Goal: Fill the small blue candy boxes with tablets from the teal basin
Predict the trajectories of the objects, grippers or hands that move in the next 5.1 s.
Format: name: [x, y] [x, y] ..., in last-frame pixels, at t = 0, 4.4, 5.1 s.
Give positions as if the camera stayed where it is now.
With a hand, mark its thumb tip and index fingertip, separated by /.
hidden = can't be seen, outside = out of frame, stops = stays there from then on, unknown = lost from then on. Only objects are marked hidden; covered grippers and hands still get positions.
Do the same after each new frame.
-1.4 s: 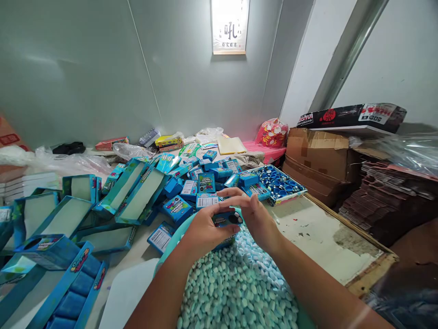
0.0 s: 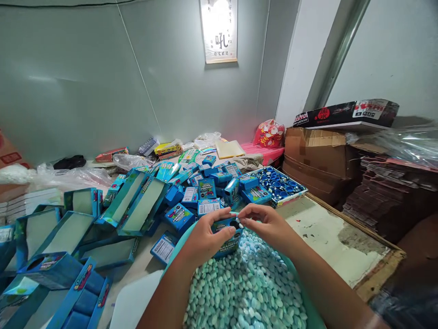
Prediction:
left hand: [235, 229]/[232, 210] [246, 243]/[240, 223] [242, 245]/[242, 221]
right hand: [239, 219]/[238, 220] [248, 258]/[257, 277] [236, 303]/[234, 288]

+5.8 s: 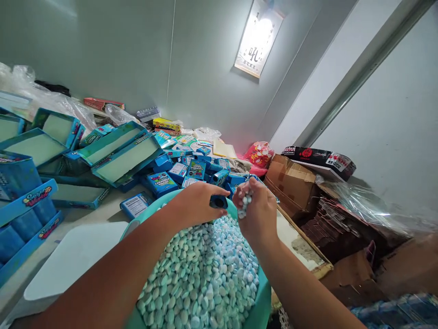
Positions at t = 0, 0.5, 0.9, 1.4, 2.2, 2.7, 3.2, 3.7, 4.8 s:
handful of pale blue tablets: [244, 201] [230, 187] [234, 190] [234, 192] [232, 190] [233, 189] hidden hidden hidden
left hand: [225, 211]/[230, 195] [225, 212]/[220, 208] [226, 212]/[221, 207] [228, 211]/[227, 204] [227, 209]/[224, 203] [228, 210]/[227, 204] [213, 203]/[225, 193] [210, 199]/[217, 193] [221, 210]/[226, 190]
right hand: [247, 178]/[243, 194] [238, 168]/[238, 177] [240, 170]/[241, 181] [243, 171]/[241, 183] [240, 170]/[235, 182] [233, 172]/[228, 183] [233, 170]/[226, 184] [236, 170]/[229, 183] [224, 262]/[218, 247]

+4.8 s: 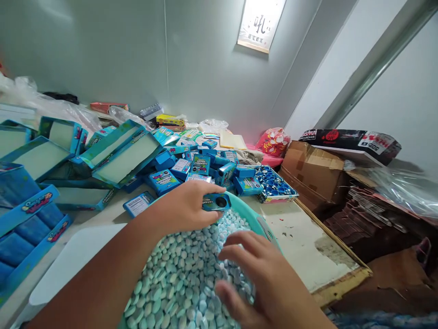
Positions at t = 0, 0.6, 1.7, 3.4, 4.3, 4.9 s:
small blue candy box: [214, 203] [222, 209] [219, 207] hidden [217, 205] [212, 197]
handful of pale blue tablets: hidden [212, 263] [233, 190] [216, 205] hidden hidden
left hand: [222, 212]/[229, 187] [236, 215]/[235, 196] [228, 215]/[227, 215] unknown
right hand: [222, 278]/[217, 258] [208, 276]/[199, 252] [244, 168]/[235, 180] [241, 170]/[228, 188] [243, 167]/[230, 184] [248, 169]/[237, 179]

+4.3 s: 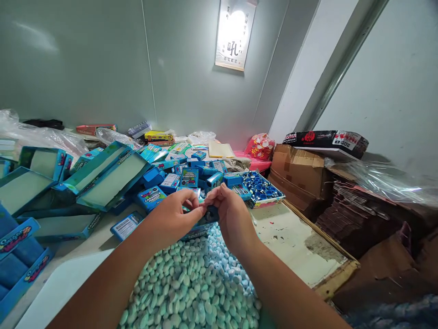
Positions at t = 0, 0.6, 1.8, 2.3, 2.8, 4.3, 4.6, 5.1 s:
small blue candy box: [202, 219] [195, 213] [63, 269] [63, 269] [58, 266] outside outside outside
left hand: [208, 206]/[198, 211] [204, 213]/[202, 192] [7, 221]/[61, 223] [1, 221]/[52, 227] [53, 240]/[66, 233] outside outside outside
right hand: [220, 181]/[211, 199] [227, 182]/[219, 192] [151, 293]/[148, 265] [148, 262]/[154, 270] unknown

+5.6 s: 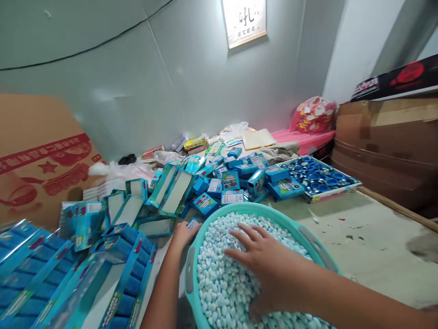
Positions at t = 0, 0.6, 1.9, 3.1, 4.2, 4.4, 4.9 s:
small blue candy box: [194, 225] [231, 211] [245, 234] [247, 221] [247, 226] stops
handful of pale blue tablets: hidden [241, 270] [266, 231] [248, 204] [244, 211] [243, 210] [247, 211]
left hand: [197, 220]/[192, 225] [239, 198]/[227, 185] [261, 218]/[263, 208] [254, 233]/[253, 230] [256, 231]/[263, 225] stops
right hand: [253, 323]/[222, 250] [251, 310]/[226, 256] [249, 234]/[251, 229] [240, 191]/[247, 192] [237, 192]/[242, 195] [239, 191]/[240, 197] [244, 191]/[242, 199]

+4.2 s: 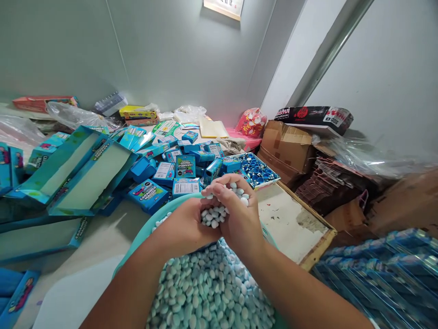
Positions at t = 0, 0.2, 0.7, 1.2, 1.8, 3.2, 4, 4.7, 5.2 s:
small blue candy box: [211, 224] [211, 223] [210, 223] [210, 224] [211, 225] [209, 225] [209, 232] [204, 240] [198, 237]
handful of pale blue tablets: [220, 209] [221, 208] [227, 209] [226, 217] [220, 217] [222, 214] hidden hidden hidden
right hand: [214, 182]/[218, 187] [218, 181]/[217, 189] [225, 181]/[221, 193] [221, 187]/[219, 204] [217, 185]/[216, 202] [220, 181]/[217, 196] [242, 195]/[235, 191] [216, 217]/[223, 239] [198, 215]/[190, 216]

